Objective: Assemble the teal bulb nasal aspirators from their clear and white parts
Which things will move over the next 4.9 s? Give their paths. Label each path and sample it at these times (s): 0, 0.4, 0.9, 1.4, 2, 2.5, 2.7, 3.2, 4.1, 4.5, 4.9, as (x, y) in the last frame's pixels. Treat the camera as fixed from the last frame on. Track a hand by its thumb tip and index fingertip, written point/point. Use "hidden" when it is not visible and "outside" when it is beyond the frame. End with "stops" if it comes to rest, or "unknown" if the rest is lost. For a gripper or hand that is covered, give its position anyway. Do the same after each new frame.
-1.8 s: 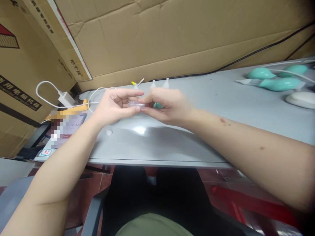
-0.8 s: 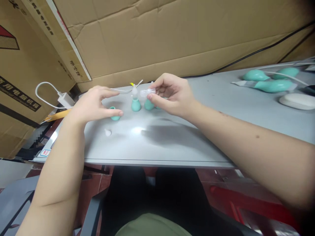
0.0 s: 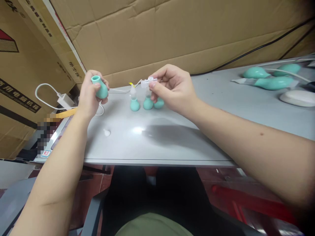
teal rubber bulb: (100, 88) (126, 106) (125, 107) (126, 106) (128, 106) (127, 105) (127, 105) (127, 106) (128, 108) (101, 89) (106, 93)
clear plastic connector: (147, 83) (140, 101) (138, 102) (138, 102) (139, 101) (138, 101) (138, 101) (138, 103) (138, 104) (112, 80) (117, 87)
white nozzle tip: (107, 132) (107, 132) (107, 132) (107, 132) (107, 132) (107, 132) (107, 132) (107, 132) (107, 132) (107, 132) (122, 122)
left hand: (106, 81)/(100, 80) (135, 109)/(132, 110) (136, 110)/(133, 111) (134, 109)/(130, 106) (135, 108)/(132, 105) (135, 107)/(131, 104) (135, 107)/(131, 104) (134, 108)/(131, 106) (134, 110)/(131, 107) (113, 86)/(111, 82) (119, 91)/(115, 89)
right hand: (143, 83)/(151, 83) (136, 102)/(143, 99) (134, 106)/(141, 102) (135, 105)/(142, 102) (135, 107)/(142, 101) (134, 106)/(143, 100) (134, 105)/(143, 101) (134, 109)/(142, 104) (133, 110)/(140, 105) (128, 128)/(123, 122) (111, 134)/(110, 138)

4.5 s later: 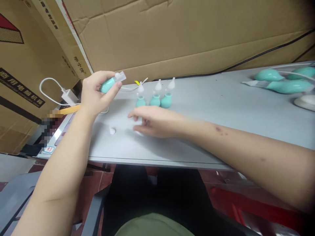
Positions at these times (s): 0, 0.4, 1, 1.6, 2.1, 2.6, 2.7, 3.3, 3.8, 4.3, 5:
teal rubber bulb: (108, 85) (113, 90) (121, 97) (120, 98) (131, 105) (132, 106) (132, 106) (133, 108) (133, 108) (133, 109) (134, 111)
clear plastic connector: (120, 77) (125, 84) (132, 93) (132, 94) (144, 102) (144, 103) (144, 103) (144, 104) (144, 105) (144, 106) (145, 108)
white nozzle tip: (112, 130) (130, 120) (163, 99) (164, 93) (158, 100) (155, 102) (155, 102) (153, 104) (152, 105) (151, 106) (153, 108)
left hand: (121, 83)/(119, 79) (127, 88)/(122, 86) (134, 98)/(128, 96) (136, 99)/(129, 98) (146, 108)/(142, 106) (147, 109)/(143, 107) (147, 108)/(143, 107) (146, 109)/(144, 106) (146, 110)/(144, 107) (146, 110)/(144, 109) (149, 112)/(146, 107)
right hand: (133, 127)/(128, 120) (116, 133)/(114, 136) (155, 101)/(155, 101) (153, 85)/(155, 92) (150, 109)/(150, 98) (149, 109)/(149, 103) (148, 109)/(149, 103) (149, 107)/(147, 108) (152, 106)/(146, 106) (153, 107)/(149, 105) (153, 109)/(153, 114)

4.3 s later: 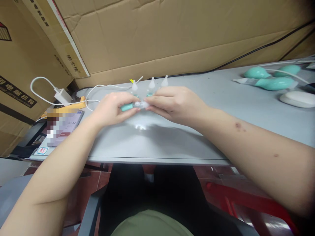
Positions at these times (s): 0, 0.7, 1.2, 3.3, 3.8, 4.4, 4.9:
teal rubber bulb: (127, 108) (128, 110) (128, 109) (123, 104) stops
clear plastic connector: (139, 105) (140, 106) (140, 105) (121, 94) stops
white nozzle tip: (145, 105) (146, 106) (146, 105) (119, 87) stops
teal rubber bulb: (160, 99) (160, 99) (160, 99) (160, 99) (160, 99) (160, 99) (174, 93)
clear plastic connector: (163, 90) (163, 90) (163, 90) (163, 90) (163, 90) (163, 90) (183, 78)
white nozzle tip: (165, 81) (165, 81) (165, 81) (165, 81) (165, 81) (165, 81) (192, 66)
left hand: (140, 109)/(139, 107) (142, 110)/(141, 105) (140, 109)/(139, 110) (124, 98)/(121, 95) (81, 64)/(92, 69) (85, 69)/(96, 73) (117, 84)/(112, 70)
right hand: (147, 105)/(144, 104) (146, 107)/(148, 112) (145, 107)/(146, 104) (153, 86)/(155, 97) (214, 26)/(212, 54) (164, 73)/(169, 74) (166, 74)/(180, 76)

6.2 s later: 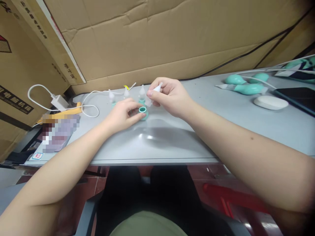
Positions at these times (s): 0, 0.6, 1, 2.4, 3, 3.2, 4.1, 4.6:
clear plastic connector: (149, 100) (138, 105) hidden (142, 121) stops
white nozzle tip: (157, 90) (145, 101) (146, 98) (145, 127) stops
teal rubber bulb: hidden hidden hidden (143, 94) (131, 108) (129, 109) (129, 111) (129, 114)
clear plastic connector: hidden hidden hidden (153, 88) (138, 100) (136, 101) (135, 106) (133, 105)
white nozzle tip: (142, 90) (142, 90) (142, 90) (163, 83) (146, 93) (144, 95) (144, 101) (138, 103)
left hand: (144, 114)/(144, 111) (144, 110)/(144, 98) unknown
right hand: (140, 93)/(151, 95) (134, 109)/(134, 105) (138, 101)/(138, 104) (142, 88)/(156, 88) (136, 96)/(138, 99) (134, 97)/(138, 104) (132, 110)/(137, 107) (130, 106)/(133, 112)

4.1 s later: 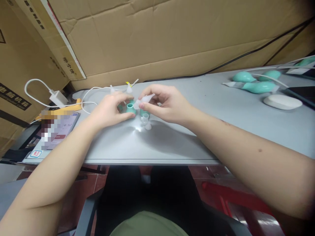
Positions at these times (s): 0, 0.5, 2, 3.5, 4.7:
clear plastic connector: (138, 104) (136, 102) (129, 121) stops
white nozzle tip: (147, 98) (142, 100) (134, 127) stops
teal rubber bulb: hidden hidden (132, 101) (115, 112) (114, 113)
clear plastic connector: hidden hidden (131, 92) (120, 103) (105, 110)
white nozzle tip: (129, 88) (129, 88) (132, 86) (127, 95) hidden
left hand: (134, 115)/(135, 102) (136, 107)/(141, 101) (126, 100)/(120, 93) (120, 115)/(119, 106) (108, 114)/(109, 112)
right hand: (135, 107)/(140, 104) (133, 103)/(135, 109) (127, 94)/(136, 93) (121, 101)/(123, 98) (118, 127)/(121, 130)

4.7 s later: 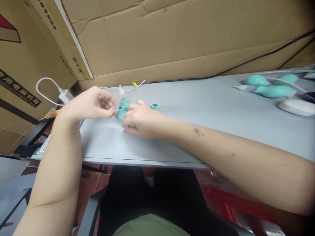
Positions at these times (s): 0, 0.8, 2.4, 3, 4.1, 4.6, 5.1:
teal rubber bulb: (125, 104) (125, 104) (183, 81) (169, 111) stops
clear plastic connector: (122, 96) (122, 96) (200, 63) (179, 84) (155, 95) (158, 102) (157, 104)
white nozzle tip: (121, 90) (121, 90) (210, 60) (186, 78) (169, 123) stops
clear plastic connector: (114, 109) (118, 127) (118, 127) (118, 127) (118, 127) hidden hidden
left hand: (116, 114)/(117, 112) (120, 97)/(108, 95) (181, 86)/(180, 88) (172, 109)/(170, 100) (155, 99)/(157, 98) (157, 105)/(154, 109) (157, 108)/(151, 110)
right hand: (124, 127)/(127, 131) (130, 107)/(135, 114) (209, 43)/(206, 64) (181, 68)/(185, 77) (170, 128)/(166, 128) (164, 102)/(167, 108) (164, 105)/(168, 108)

